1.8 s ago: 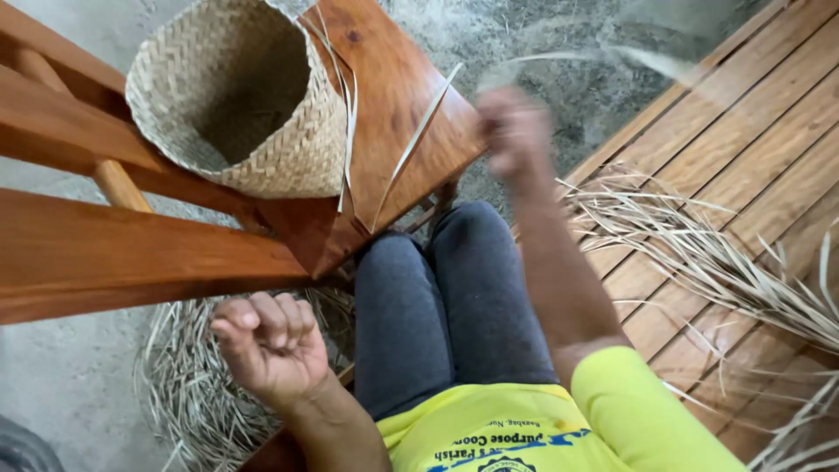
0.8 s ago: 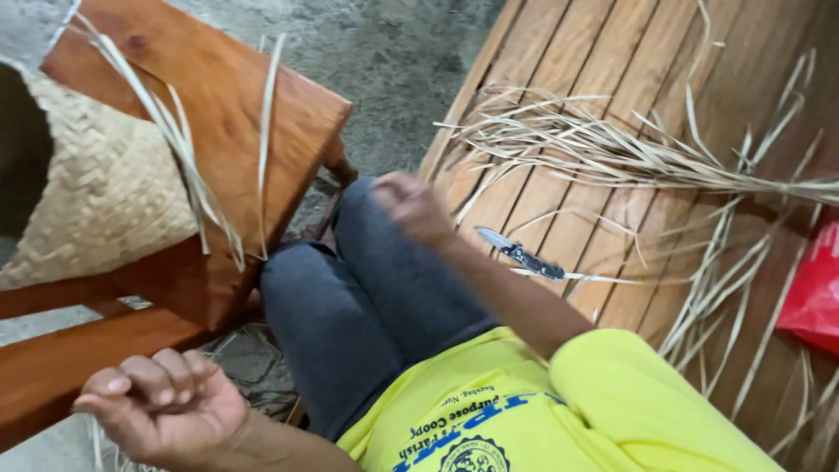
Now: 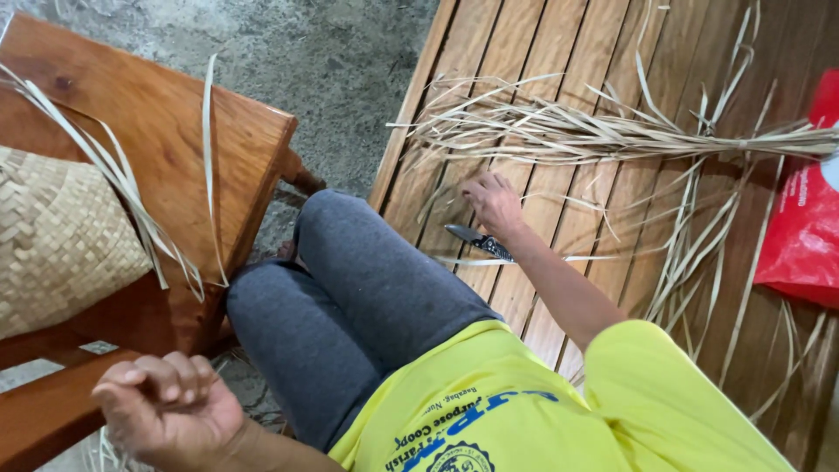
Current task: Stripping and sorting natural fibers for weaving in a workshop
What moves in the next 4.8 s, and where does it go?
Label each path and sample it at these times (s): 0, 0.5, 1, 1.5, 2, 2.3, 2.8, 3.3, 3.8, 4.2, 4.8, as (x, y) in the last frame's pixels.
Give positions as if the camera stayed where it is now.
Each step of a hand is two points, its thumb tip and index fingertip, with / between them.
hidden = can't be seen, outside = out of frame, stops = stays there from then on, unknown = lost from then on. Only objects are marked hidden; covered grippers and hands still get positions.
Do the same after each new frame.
folding knife with black handle: (482, 243) (482, 243) (482, 243) (482, 243) (482, 243) (482, 243) (482, 243) (482, 243) (474, 239) (486, 243) (392, 287)
long dried leaf strip: hidden hidden (548, 176) (541, 207) (513, 207) (483, 209) (328, 232) (450, 190) (466, 183) (468, 175) (484, 174)
left hand: (102, 393)/(144, 380) (249, 295)/(262, 291) (286, 277)/(292, 265) (436, 236)/(436, 226) (419, 247)/(421, 257) (296, 276)/(305, 269) (121, 351)/(139, 347) (341, 275)/(344, 284) (327, 275)/(336, 271) (325, 269)/(326, 276) (338, 269)/(335, 271)
right hand: (466, 193)/(464, 185) (492, 177)/(488, 169) (488, 189)/(489, 189) (465, 232)/(466, 231) (492, 220)/(486, 210) (549, 206)/(537, 194) (663, 89)/(657, 93) (494, 265)/(504, 239) (474, 252)/(480, 225) (493, 254)/(483, 234) (383, 269)/(383, 277)

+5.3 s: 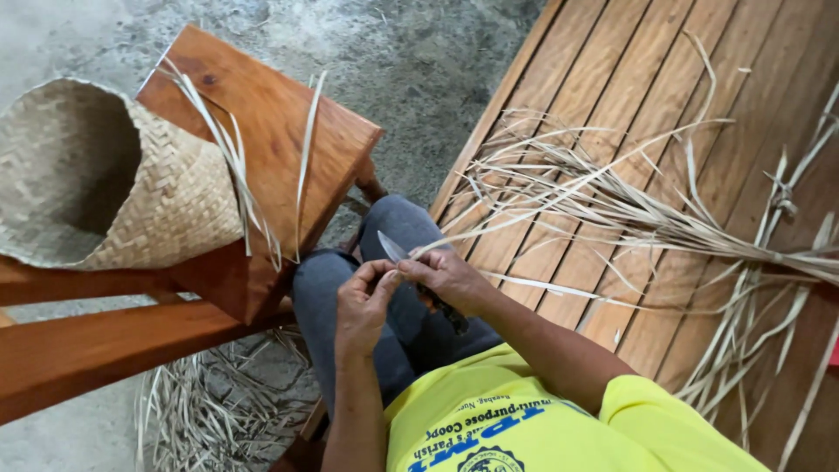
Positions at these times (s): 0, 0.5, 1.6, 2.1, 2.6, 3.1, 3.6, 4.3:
folding knife with black handle: (423, 285) (479, 268) (484, 292) (426, 273) (438, 268) (567, 230) (738, 234) (723, 266)
long dried leaf strip: (551, 197) (517, 192) (494, 195) (517, 197) (515, 199) (466, 233) (483, 251) (427, 255)
left hand: (396, 270)/(397, 269) (362, 268)/(360, 269) (403, 253)/(400, 254) (396, 257)/(383, 245) (375, 254)/(382, 258) (265, 281)/(266, 285) (252, 291)/(256, 297) (250, 293)/(256, 295)
right hand: (400, 264)/(412, 278) (454, 232)/(455, 245) (455, 259)/(453, 265) (406, 246)/(417, 260) (417, 245)/(422, 253) (560, 200)/(553, 212) (734, 196)/(737, 204) (718, 236)/(718, 246)

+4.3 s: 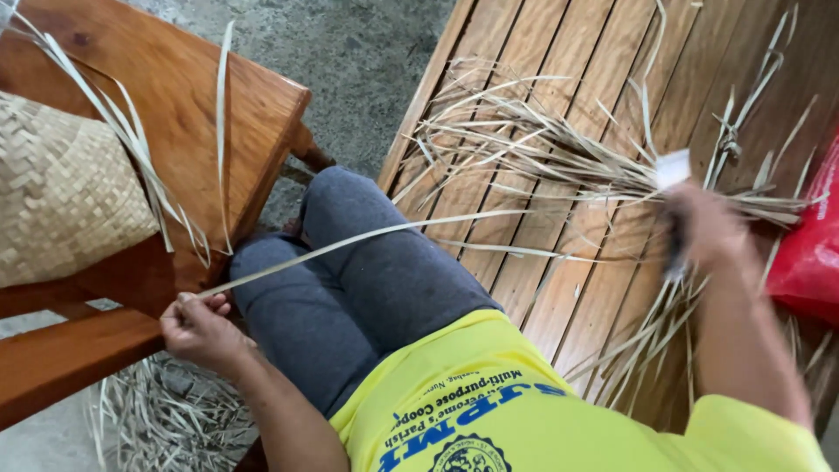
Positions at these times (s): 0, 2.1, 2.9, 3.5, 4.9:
folding knife with black handle: (674, 220) hidden (438, 336) stops
long dried leaf strip: (380, 232) (335, 301) (260, 334) (222, 369) (226, 391)
left hand: (181, 296)/(189, 297) (180, 247)/(178, 240) (138, 303)/(150, 279) (63, 389)/(24, 410) outside
right hand: (669, 188)/(669, 198) (392, 266)/(384, 270) (384, 301)/(398, 318) (434, 282)/(432, 282) (461, 293)/(456, 304)

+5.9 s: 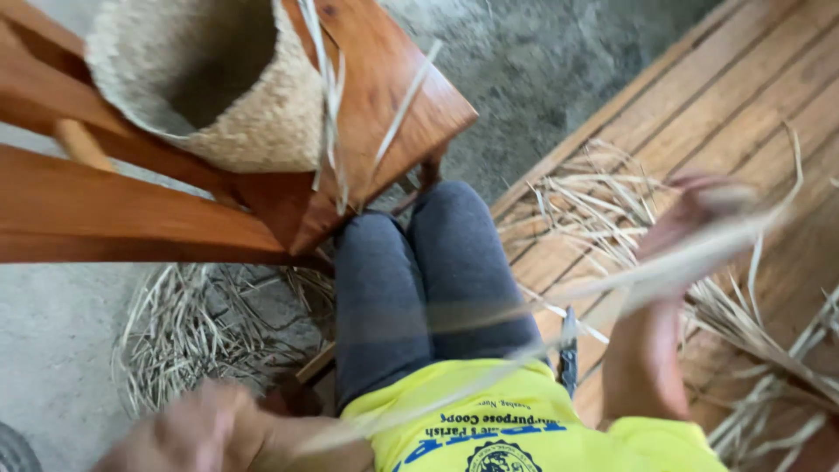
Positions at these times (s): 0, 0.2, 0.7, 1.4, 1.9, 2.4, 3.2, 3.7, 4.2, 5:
folding knife with black handle: (568, 350) (568, 350) (568, 350) (568, 350) (568, 350) (568, 350) (568, 350) (568, 350) (568, 350) (596, 308)
tied bundle of dried leaf strips: (708, 304) (708, 304) (708, 304) (708, 304) (708, 304) (708, 304) (708, 304) (708, 304) (770, 249) (700, 267)
long dried leaf strip: (577, 295) (764, 49) (337, 91) (342, 83) stops
thin dried leaf strip: hidden hidden hidden hidden hidden (575, 288) (589, 301) (559, 270) (471, 201) (523, 218)
right hand: (741, 214)/(692, 196) (668, 92)/(666, 67) (341, 188)/(351, 206) (573, 241)/(567, 233) (569, 262)/(570, 267) (584, 291)/(581, 293) (611, 303)/(604, 300) (655, 302)/(645, 308) (824, 295)/outside (554, 325)/(557, 311)

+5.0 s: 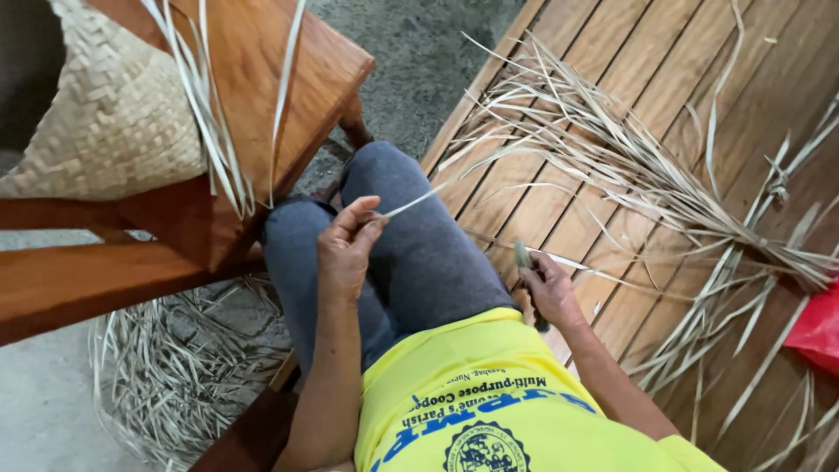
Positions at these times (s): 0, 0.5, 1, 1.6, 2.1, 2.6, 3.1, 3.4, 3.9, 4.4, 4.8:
folding knife with black handle: (531, 283) (453, 259) (465, 257) (435, 255) (464, 251) (551, 216) (460, 243) (492, 243) (560, 233) (480, 245) (540, 253)
thin dried leaf strip: (459, 177) (473, 184) (464, 185) (466, 193) (459, 182) (457, 185) (455, 210) (457, 220) (466, 203) (452, 234) (445, 232)
left hand: (383, 223)/(376, 200) (418, 238)/(386, 191) (406, 236)/(386, 213) (414, 238)/(391, 212) (409, 238)/(391, 218) (357, 217)/(346, 196) (434, 236)/(431, 232) (422, 230)/(419, 229) (377, 220)/(370, 210) (458, 245)/(456, 240) (433, 234)/(429, 234)
right hand: (521, 270)/(522, 256) (424, 231)/(422, 237) (434, 220)/(441, 232) (413, 231)/(422, 244) (434, 215)/(446, 230) (531, 169)/(531, 189) (432, 226)/(442, 245) (465, 214)/(471, 228) (537, 197)/(535, 212) (458, 237)/(468, 256) (519, 220)/(521, 234)

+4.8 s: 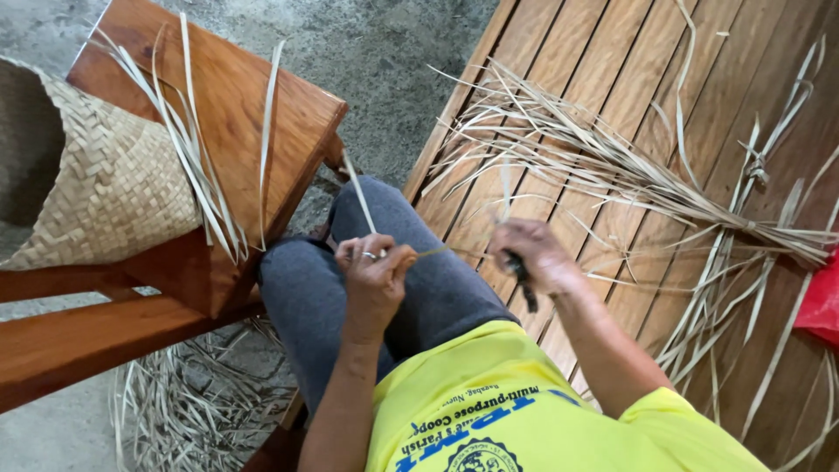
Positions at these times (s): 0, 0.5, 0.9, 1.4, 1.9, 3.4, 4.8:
folding knife with black handle: (515, 262) (645, 223) (513, 277) (497, 278) stops
thin dried leaf strip: (426, 253) (329, 213) (292, 219) (313, 199) (354, 228) (355, 308) (367, 310)
left hand: (415, 256)/(411, 257) (304, 234)/(304, 237) (299, 223)/(300, 221) (370, 239)/(359, 238) (369, 234)/(370, 235) (228, 263)/(234, 265) (215, 279)/(217, 271)
right hand: (495, 233)/(500, 246) (653, 228)/(642, 179) (501, 255)/(502, 250) (396, 250)/(390, 224) (382, 277)/(379, 273) (490, 353)/(478, 349) (526, 336)/(518, 345)

